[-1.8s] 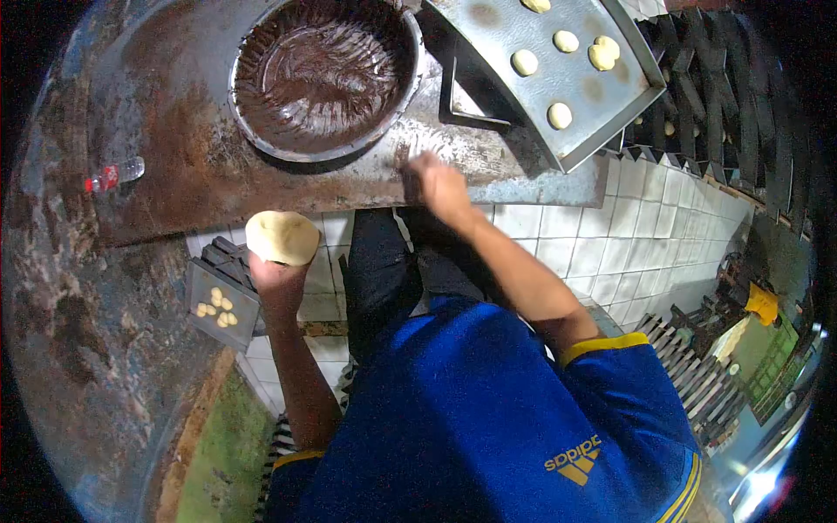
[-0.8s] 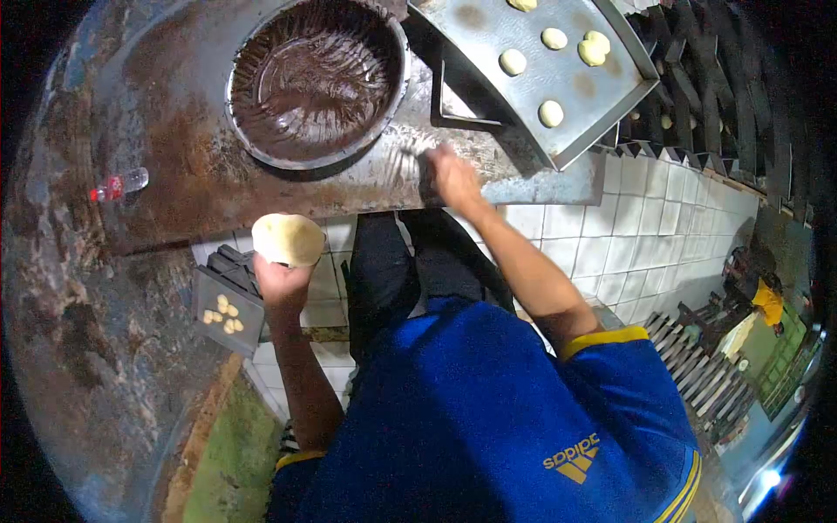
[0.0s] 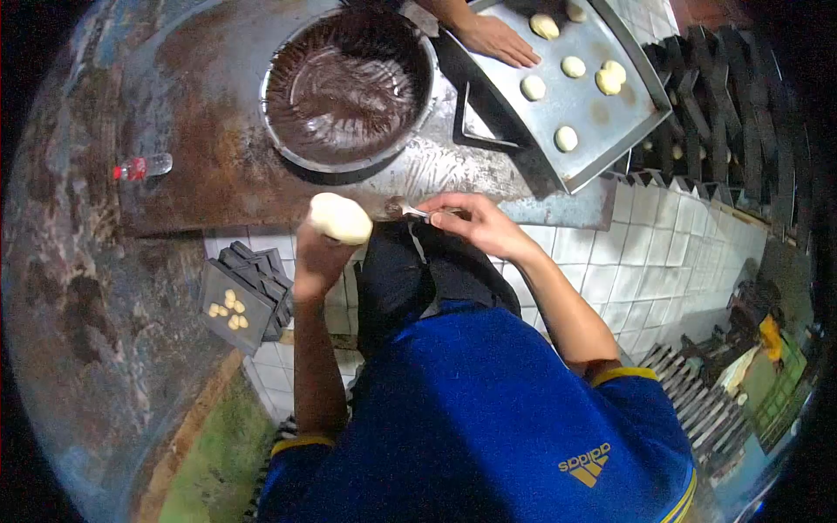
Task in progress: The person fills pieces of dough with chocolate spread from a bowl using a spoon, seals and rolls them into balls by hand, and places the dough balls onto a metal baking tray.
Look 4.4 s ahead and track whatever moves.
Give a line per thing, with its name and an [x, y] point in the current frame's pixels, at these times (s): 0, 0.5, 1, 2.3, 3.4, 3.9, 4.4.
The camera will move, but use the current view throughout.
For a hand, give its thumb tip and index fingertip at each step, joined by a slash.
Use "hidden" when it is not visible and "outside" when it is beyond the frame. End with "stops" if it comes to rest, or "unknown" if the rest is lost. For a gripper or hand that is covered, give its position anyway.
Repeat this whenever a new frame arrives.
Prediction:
metal spoon: [411, 211] [383, 205] [374, 173] [225, 181] [215, 160] [215, 164] [342, 130]
pale dough piece: [340, 218] [345, 206] [282, 163] [209, 161] [216, 186] [193, 189] [195, 164]
left hand: [364, 233]/[350, 214] [378, 226]/[363, 197] [309, 182]/[302, 152] [215, 172]/[216, 148] [226, 206]/[229, 166] [202, 208]/[205, 164] [212, 180]/[211, 137]
right hand: [433, 224]/[419, 217] [450, 240]/[406, 213] [425, 223]/[399, 180] [241, 206]/[243, 193] [226, 184]/[237, 164] [238, 185]/[238, 167] [360, 161]/[340, 188]

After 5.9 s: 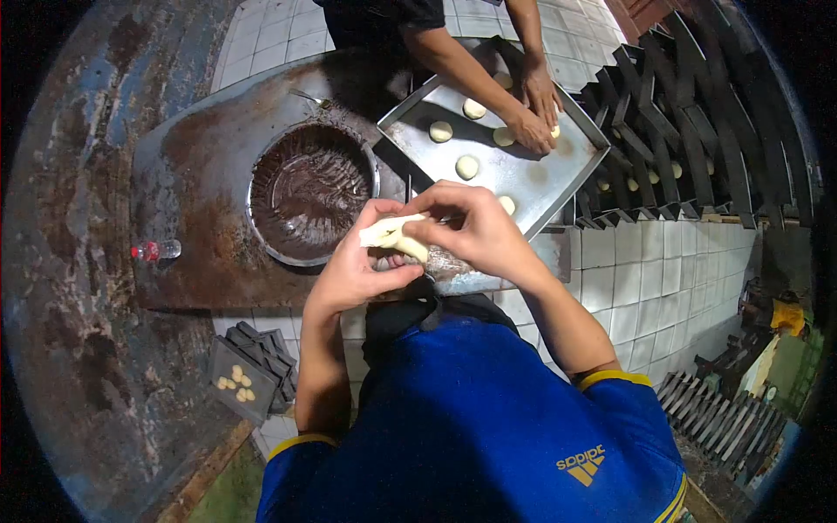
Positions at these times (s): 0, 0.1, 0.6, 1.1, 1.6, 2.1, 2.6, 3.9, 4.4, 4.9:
pale dough piece: [396, 237] [401, 226] [416, 223] [415, 214] [427, 189] [451, 207] [533, 194] [537, 171] stops
pale dough piece: [553, 131] [553, 131] [553, 131] [553, 131] [553, 131] [553, 131] [553, 131] [536, 141] [440, 157] [323, 232]
left hand: [417, 265]/[410, 221] [418, 254]/[413, 214] [413, 224]/[425, 195] [438, 203]/[436, 182] [502, 176]/[507, 158] [555, 185]/[527, 127] [563, 183]/[556, 145] [445, 161]/[428, 143] [399, 121]/[425, 137] [324, 220]/[330, 195]
right hand: [415, 232]/[411, 217] [421, 221]/[414, 211] [441, 257]/[431, 210] [452, 244]/[442, 186] [465, 202]/[459, 157] [503, 201]/[495, 164] [557, 172]/[560, 149] [543, 131]/[540, 132] [413, 143]/[420, 141] [273, 196]/[288, 187]

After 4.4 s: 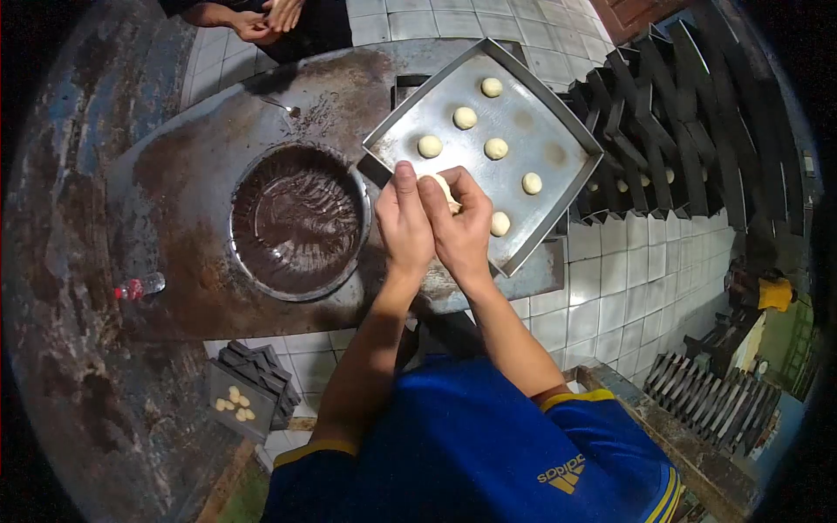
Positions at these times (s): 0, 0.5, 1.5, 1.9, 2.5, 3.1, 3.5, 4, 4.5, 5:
metal spoon: hidden hidden [306, 233] [291, 239] [235, 286] [387, 276] [404, 284] [424, 292] stops
pale dough piece: [442, 194] [290, 298] [198, 320] [202, 322] [213, 305] [252, 297] [353, 316] [390, 299] [418, 290] [410, 268]
left hand: [404, 169]/[429, 179] [328, 288]/[330, 255] [210, 317]/[189, 306] [215, 325]/[190, 316] [215, 302]/[209, 291] [271, 298]/[267, 287] [375, 328]/[366, 304] [392, 288]/[397, 268] [414, 294]/[410, 262] [392, 257]/[385, 237]
right hand: [418, 190]/[425, 185] [270, 276]/[283, 255] [300, 256]/[288, 240] [286, 251]/[280, 240] [230, 298]/[212, 287] [392, 295]/[390, 288] [363, 356]/[332, 296] [415, 314]/[401, 248] [436, 292]/[426, 268] [424, 282]/[412, 240]

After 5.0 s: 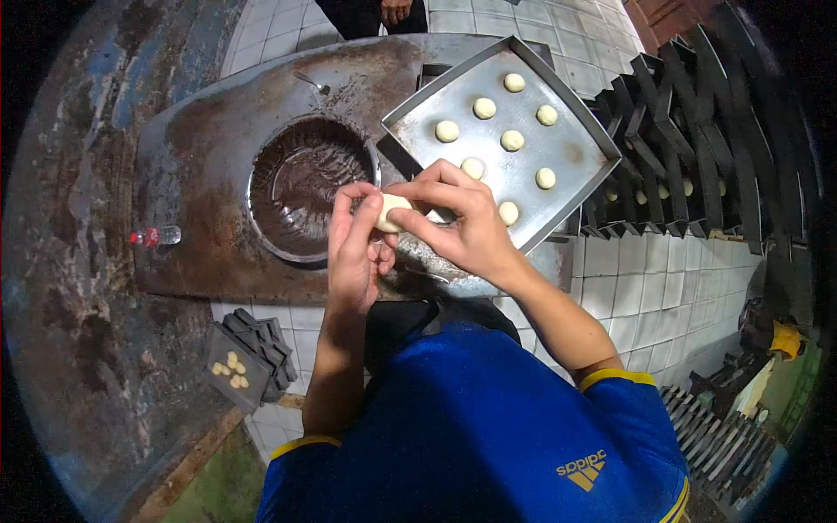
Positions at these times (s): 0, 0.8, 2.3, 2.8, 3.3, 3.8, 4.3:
pale dough piece: [391, 212] [519, 152] [581, 131] [612, 146] [612, 146] [612, 146] hidden
left hand: [375, 200]/[375, 186] [575, 160]/[550, 106] [406, 205]/[388, 166] [404, 237]/[399, 221] [439, 257]/[431, 259] [389, 285]/[377, 294] [410, 260]/[405, 253]
right hand: [401, 224]/[394, 183] [527, 186]/[507, 161] [572, 131]/[587, 126] [642, 199]/[633, 195] [556, 261]/[549, 258] [558, 177]/[563, 160] [534, 228]/[530, 216]

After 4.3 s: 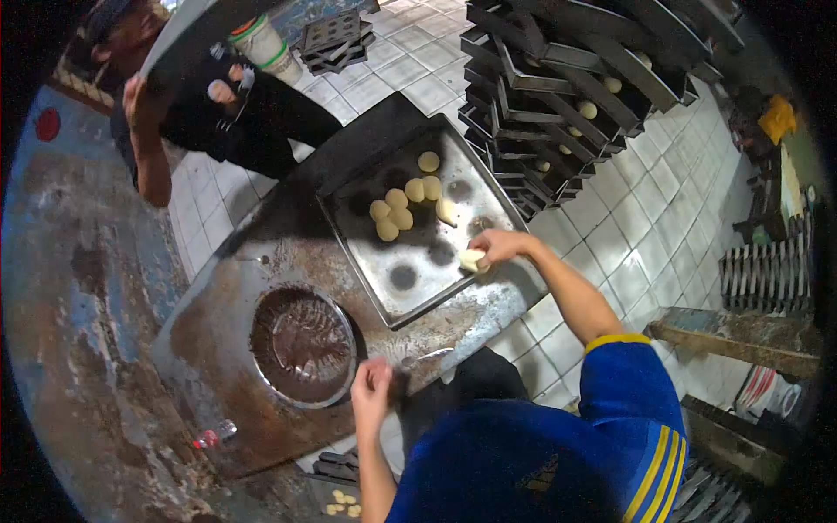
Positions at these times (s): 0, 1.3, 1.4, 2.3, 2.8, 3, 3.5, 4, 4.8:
metal spoon: [429, 356] [404, 346] [402, 345] [306, 351] [306, 359] [294, 370] [297, 373] [306, 367] [261, 432]
pale dough piece: [472, 260] [316, 406] [321, 405] [303, 447] [279, 458] [283, 458] [284, 458] [279, 456] [254, 440]
left hand: [387, 370]/[383, 365] [333, 414]/[319, 397] [334, 410]/[324, 393] [307, 448]/[295, 442] [286, 457]/[280, 450] [292, 453]/[280, 452] [295, 450]/[282, 450] [289, 450]/[277, 448] [267, 440]/[255, 431]
right hand: [477, 269]/[471, 258] [297, 388]/[309, 376] [366, 363]/[377, 349] [304, 369]/[296, 360] [298, 377]/[295, 365] [288, 382]/[286, 376] [292, 385]/[292, 382] [304, 379]/[303, 372] [281, 443]/[248, 442]

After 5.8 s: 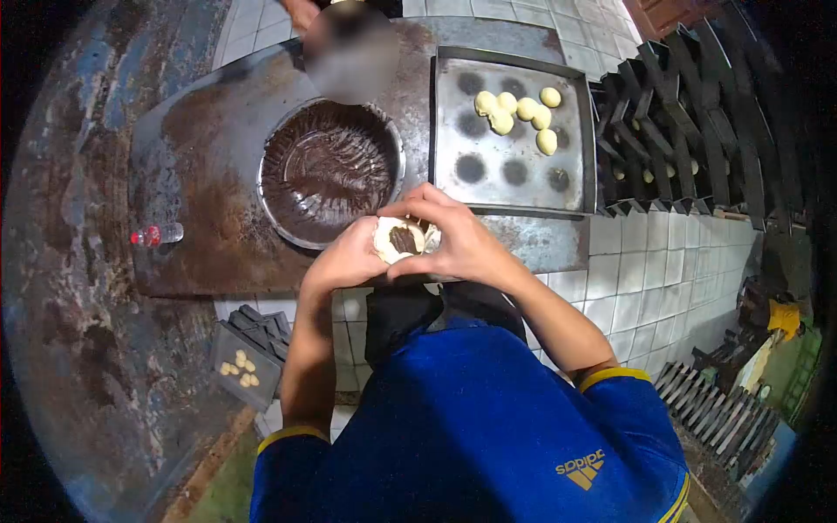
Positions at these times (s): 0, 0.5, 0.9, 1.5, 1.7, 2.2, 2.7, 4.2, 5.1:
pale dough piece: [399, 239] [447, 222] [470, 221] [476, 207] [472, 179] [502, 174] [495, 158] [476, 149] hidden
pale dough piece: [547, 141] [547, 141] [547, 141] [547, 141] [547, 141] [547, 141] [547, 141] [513, 146] [303, 213]
left hand: [405, 272]/[410, 235] [455, 223]/[457, 204] [453, 228]/[468, 204] [468, 193]/[477, 178] [484, 177]/[461, 148] [562, 163]/[525, 112] [505, 162]/[487, 134] [447, 173]/[439, 162] [253, 182]/[283, 178]
right hand: [396, 270]/[390, 216] [480, 237]/[467, 193] [494, 240]/[483, 204] [503, 220]/[494, 180] [502, 187]/[485, 167] [535, 190]/[513, 160] [507, 163]/[499, 132] [516, 148]/[515, 141] [255, 213]/[263, 201]

